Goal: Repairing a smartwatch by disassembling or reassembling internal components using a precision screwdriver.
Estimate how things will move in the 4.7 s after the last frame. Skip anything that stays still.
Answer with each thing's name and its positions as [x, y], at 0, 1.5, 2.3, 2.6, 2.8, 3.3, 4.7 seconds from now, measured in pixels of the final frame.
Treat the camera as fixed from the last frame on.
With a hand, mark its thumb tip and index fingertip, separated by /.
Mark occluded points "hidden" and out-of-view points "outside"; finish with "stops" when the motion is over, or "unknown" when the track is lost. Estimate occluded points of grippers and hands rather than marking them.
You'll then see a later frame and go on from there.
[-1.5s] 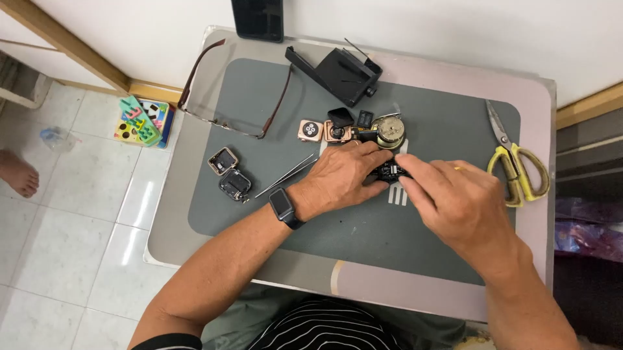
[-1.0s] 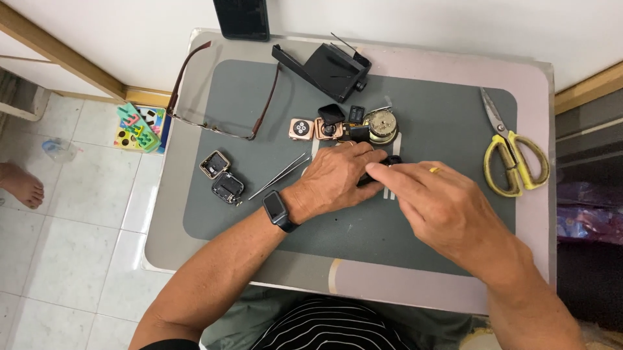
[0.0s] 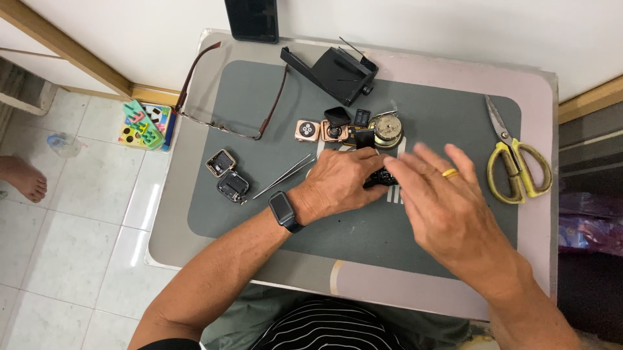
right hand: [411, 185]/[391, 164] [409, 174]/[397, 160] [414, 185]/[384, 167] [417, 188]/[384, 169] [408, 173]/[398, 162] [413, 187]/[386, 172] [410, 171]/[395, 158]

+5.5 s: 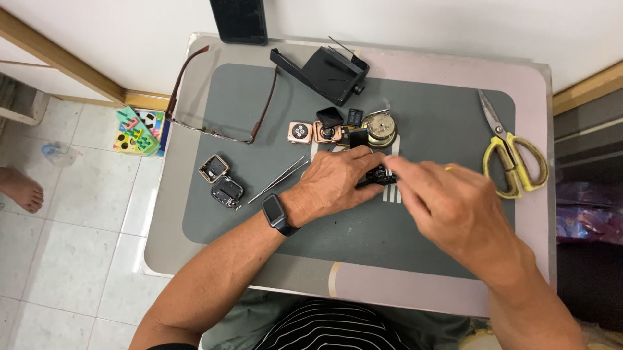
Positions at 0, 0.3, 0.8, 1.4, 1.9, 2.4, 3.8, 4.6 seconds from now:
right hand: [409, 174]/[390, 160] [399, 172]/[394, 158] [412, 177]/[392, 151] [405, 180]/[372, 167] [400, 176]/[377, 164] [401, 182]/[376, 167] [411, 191]/[374, 173] [396, 182]/[374, 173]

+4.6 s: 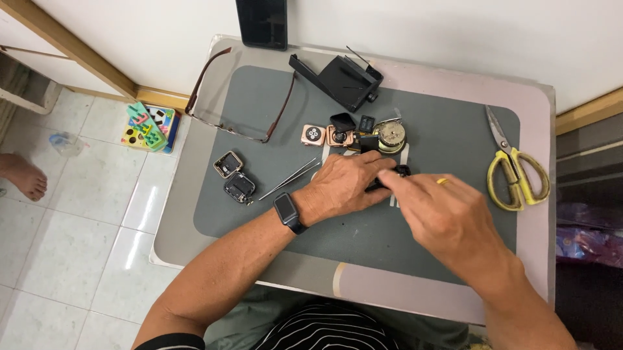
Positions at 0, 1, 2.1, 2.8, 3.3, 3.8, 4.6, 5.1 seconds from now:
right hand: [406, 187]/[386, 176] [415, 184]/[390, 166] [408, 182]/[412, 178] [423, 181]/[406, 166] [416, 176]/[409, 162] [408, 190]/[394, 176] [419, 174]/[403, 163] [414, 186]/[393, 172]

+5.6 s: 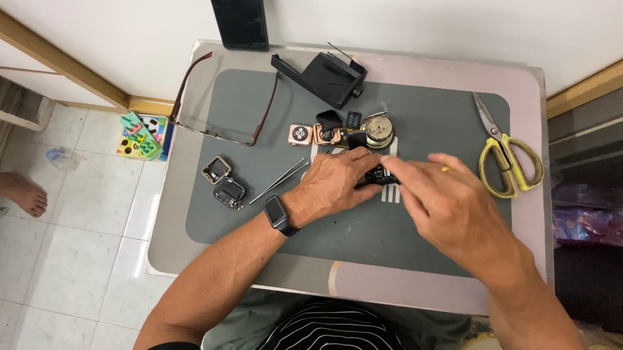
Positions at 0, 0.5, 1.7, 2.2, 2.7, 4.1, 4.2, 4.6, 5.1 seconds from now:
right hand: [410, 179]/[387, 160] [397, 175]/[394, 166] [405, 184]/[385, 166] [411, 189]/[377, 171] [396, 184]/[392, 159] [398, 171]/[400, 174] [408, 171]/[388, 162] [411, 175]/[386, 161] [397, 174]/[398, 171]

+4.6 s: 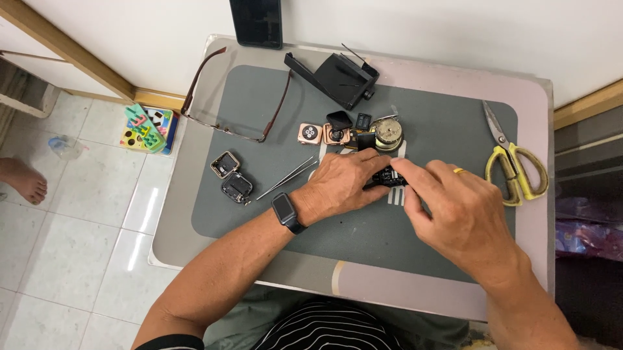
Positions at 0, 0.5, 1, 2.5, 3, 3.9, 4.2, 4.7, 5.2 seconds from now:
right hand: [421, 178]/[397, 163] [407, 177]/[408, 173] [423, 182]/[399, 165] [407, 181]/[401, 171] [415, 190]/[387, 178] [419, 183]/[394, 170] [416, 179]/[397, 162] [408, 182]/[399, 167] [420, 181]/[394, 163]

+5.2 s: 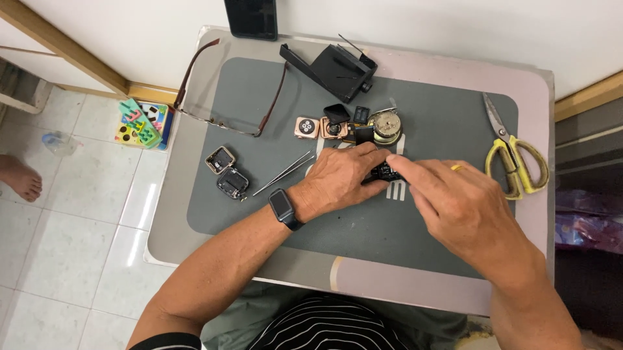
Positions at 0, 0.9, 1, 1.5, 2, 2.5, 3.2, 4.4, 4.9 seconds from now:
black precision screwdriver: hidden hidden hidden [407, 182] [417, 181] [429, 179] [439, 176] [463, 126] [475, 120]
left hand: [383, 181]/[389, 152] [384, 181]/[388, 151] [384, 182]/[388, 151] [384, 182]/[391, 151] [384, 181]/[388, 153] [384, 182]/[390, 152] [385, 181]/[389, 152] [394, 125]/[400, 124] [392, 125]/[398, 122]
right hand: [419, 175]/[393, 157] [401, 175]/[403, 162] [408, 171]/[404, 159] [411, 180]/[394, 153] [421, 176]/[402, 153] [413, 179]/[414, 147] [438, 176]/[428, 143] [459, 128]/[481, 81] [476, 122]/[501, 77]

